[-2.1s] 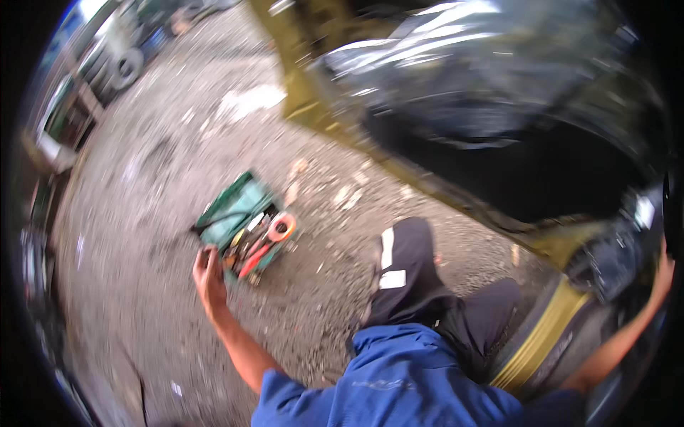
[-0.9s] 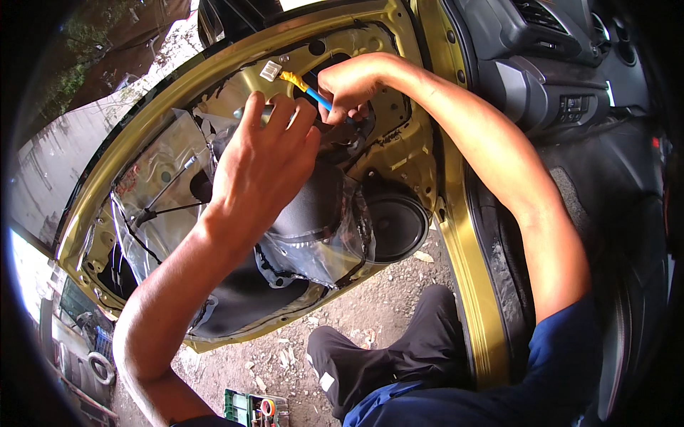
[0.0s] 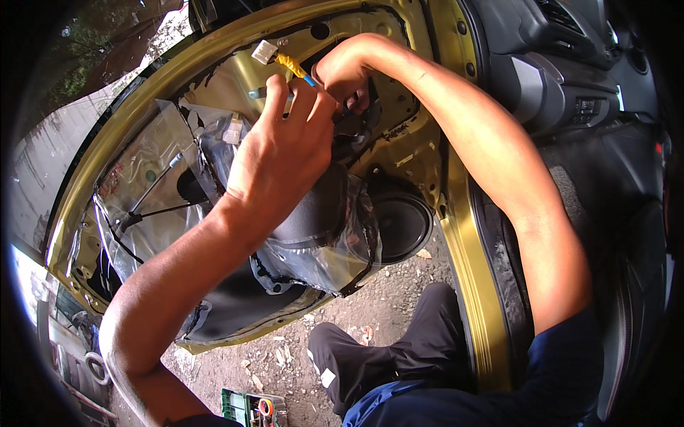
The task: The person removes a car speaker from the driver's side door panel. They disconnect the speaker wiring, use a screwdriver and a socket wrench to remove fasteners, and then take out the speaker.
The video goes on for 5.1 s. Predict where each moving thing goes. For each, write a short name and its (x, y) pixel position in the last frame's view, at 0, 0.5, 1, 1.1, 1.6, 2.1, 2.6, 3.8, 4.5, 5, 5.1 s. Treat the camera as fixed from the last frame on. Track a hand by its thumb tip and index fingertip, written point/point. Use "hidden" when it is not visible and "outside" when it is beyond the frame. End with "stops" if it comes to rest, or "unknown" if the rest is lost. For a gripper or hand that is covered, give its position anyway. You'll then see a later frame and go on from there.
green-handled pliers: (263, 93) (257, 93) (348, 169) (356, 296) (253, 375) (279, 419) hidden hidden hidden hidden hidden
blue and yellow wiring harness with white connector: (307, 78) (290, 60) (312, 81) (313, 86) (298, 147) stops
clear plastic door liner with black foam pad: (283, 219) (283, 219) (283, 219) (283, 219) (283, 219) (283, 219) (283, 219) (283, 219) (257, 202) (268, 221) (268, 221)
orange-handled screwdriver: hidden hidden hidden hidden hidden hidden hidden (544, 271) (498, 259) (468, 262) (466, 258)
left hand: (304, 137)/(305, 117) (313, 116)/(313, 103) (301, 154)/(309, 142) (317, 266)/(319, 260) (258, 375)/(252, 369) (286, 423)/(277, 424) (273, 391)/(267, 389) (415, 284)/(427, 262) (327, 236)/(334, 220) (380, 292)/(406, 278) (372, 262)/(398, 240)
right hand: (335, 116)/(338, 111) (330, 116)/(333, 115) (337, 136)/(342, 122) (337, 140)/(342, 125) (389, 129)/(384, 121) (500, 121)/(491, 113) (481, 270)/(473, 260) (544, 282)/(554, 279) (513, 291)/(505, 291) (479, 288)/(479, 276) (482, 287)/(484, 268)

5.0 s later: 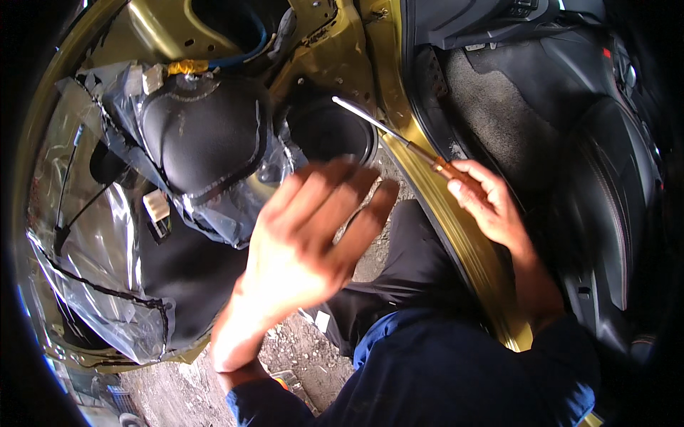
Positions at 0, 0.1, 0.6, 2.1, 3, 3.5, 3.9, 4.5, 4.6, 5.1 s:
clear plastic door liner with black foam pad: (190, 165) (190, 165) (190, 165) (190, 165) (157, 161) stops
orange-handled screwdriver: (430, 159) (426, 156) (505, 150) hidden hidden hidden hidden hidden hidden hidden
red-handled socket wrench: hidden hidden hidden (322, 302) (327, 22) (286, 32) stops
left hand: (342, 211)/(368, 183) (321, 179)/(344, 143) (314, 266)/(326, 242) (284, 345)/(270, 323) (251, 152)/(248, 129) (248, 152)/(254, 133) (247, 152)/(254, 132) (250, 148)/(253, 131) (251, 146)/(253, 130) (260, 144)/(256, 127)
right hand: (451, 184)/(446, 173) (454, 183)/(449, 163) (509, 169)/(503, 154) (319, 318)/(298, 296) outside/(304, 5) (302, 1)/(257, 41) outside/(263, 34) unknown

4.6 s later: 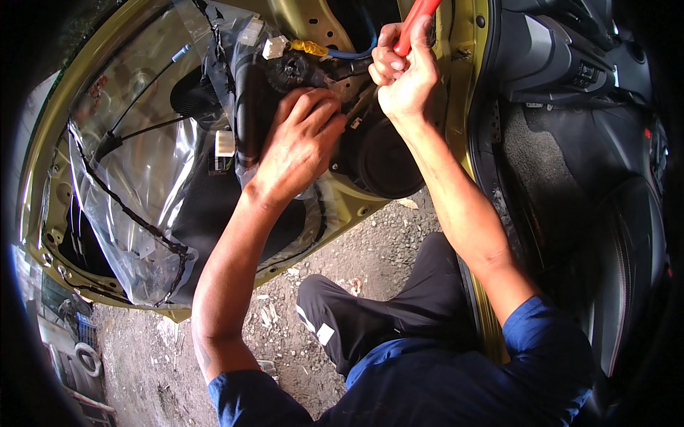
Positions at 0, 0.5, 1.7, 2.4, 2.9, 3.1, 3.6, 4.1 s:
clear plastic door liner with black foam pad: (246, 117) (247, 118) (255, 118) (253, 113) (279, 133) stops
orange-handled screwdriver: hidden hidden hidden hidden (536, 231) (543, 225) (561, 207) (449, 251)
red-handled socket wrench: (402, 44) (401, 44) (400, 44) (506, 47) (529, 200) (524, 210) stops
left hand: (334, 134)/(342, 120) (342, 135)/(346, 118) (341, 129)/(350, 123) (321, 185)/(337, 157) (404, 282)/(418, 262) (405, 283)/(416, 268) (431, 267)/(404, 186) (415, 232)/(417, 226)

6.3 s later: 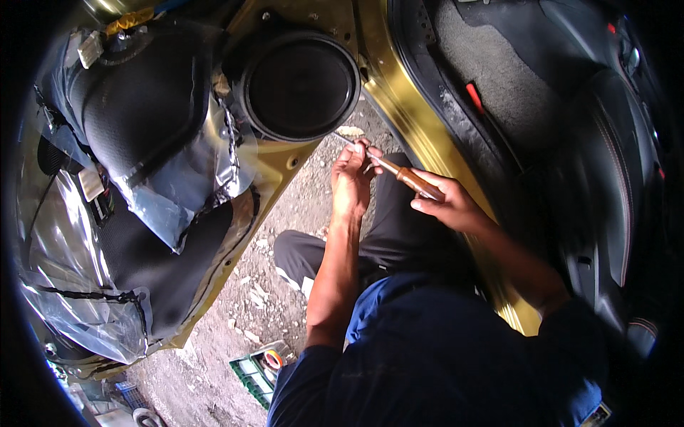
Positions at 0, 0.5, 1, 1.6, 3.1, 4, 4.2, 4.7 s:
orange-handled screwdriver: (393, 169) (393, 173) (393, 171) (423, 172) (429, 110) (425, 106) (419, 107) (425, 105)
left hand: (357, 144)/(366, 143) (354, 148)/(359, 144) (330, 140)/(342, 132) (320, 139)/(326, 134) (363, 147)/(366, 132) (403, 96)/(417, 99) (403, 97)/(416, 98) (404, 91)/(416, 93)
right hand: (421, 196)/(405, 171) (414, 206)/(401, 176) (414, 202)/(416, 164) (441, 195)/(431, 191) (439, 125)/(423, 126) (440, 132)/(431, 104) (439, 143)/(430, 116) (443, 143)/(436, 112)

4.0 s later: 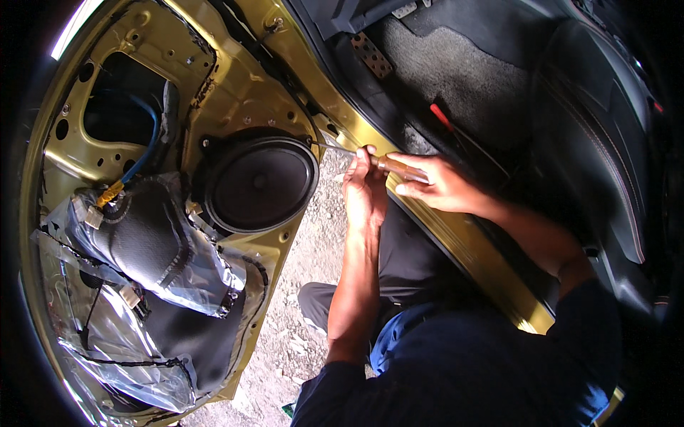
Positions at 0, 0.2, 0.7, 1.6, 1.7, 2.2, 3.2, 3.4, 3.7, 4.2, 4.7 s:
orange-handled screwdriver: (374, 160) (372, 161) (375, 158) (381, 157) (382, 155) (378, 161) (395, 141) (372, 132) (324, 141) (300, 152) (302, 151)
left hand: (356, 153)/(371, 151) (357, 154)/(371, 149) (354, 150)/(368, 146) (322, 153)/(331, 143) (317, 153)/(325, 147) (314, 145)/(318, 144) (334, 143)/(346, 133) (316, 132)/(335, 120) (270, 140)/(292, 130) (247, 146)/(271, 139) (249, 146)/(274, 139)
right hand: (397, 178)/(384, 153) (405, 186)/(389, 161) (407, 185)/(392, 157) (410, 182)/(397, 149) (411, 179)/(403, 148) (400, 173)/(389, 143) (424, 154)/(407, 136) (400, 145)/(385, 126) (368, 153)/(344, 131) (340, 163)/(318, 140) (342, 164)/(321, 141)

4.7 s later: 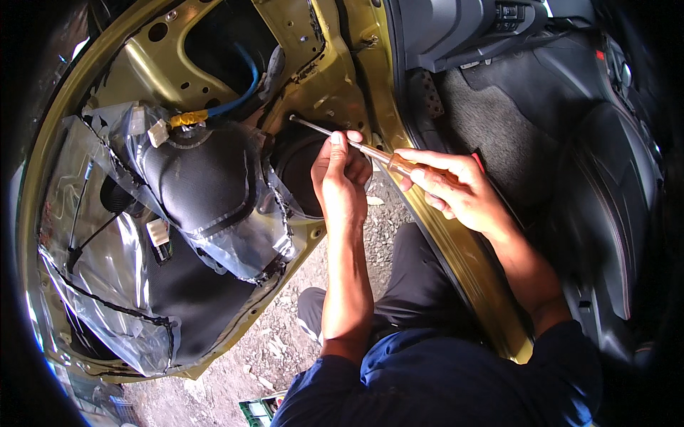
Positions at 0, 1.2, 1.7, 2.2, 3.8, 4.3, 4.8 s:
orange-handled screwdriver: (382, 156) (382, 155) (381, 137) (383, 140) (385, 152) (390, 148) (395, 147)
left hand: (335, 135)/(357, 137) (337, 133)/(359, 137) (334, 129)/(359, 121) (333, 124)/(353, 119) (335, 134)/(361, 123) (369, 131)/(391, 133) (377, 136)/(400, 130)
right hand: (416, 176)/(399, 153) (422, 168)/(404, 163) (414, 155)/(396, 141) (436, 152)/(405, 164) (443, 178)/(407, 149) (450, 180)/(418, 139) (405, 127)/(384, 95)

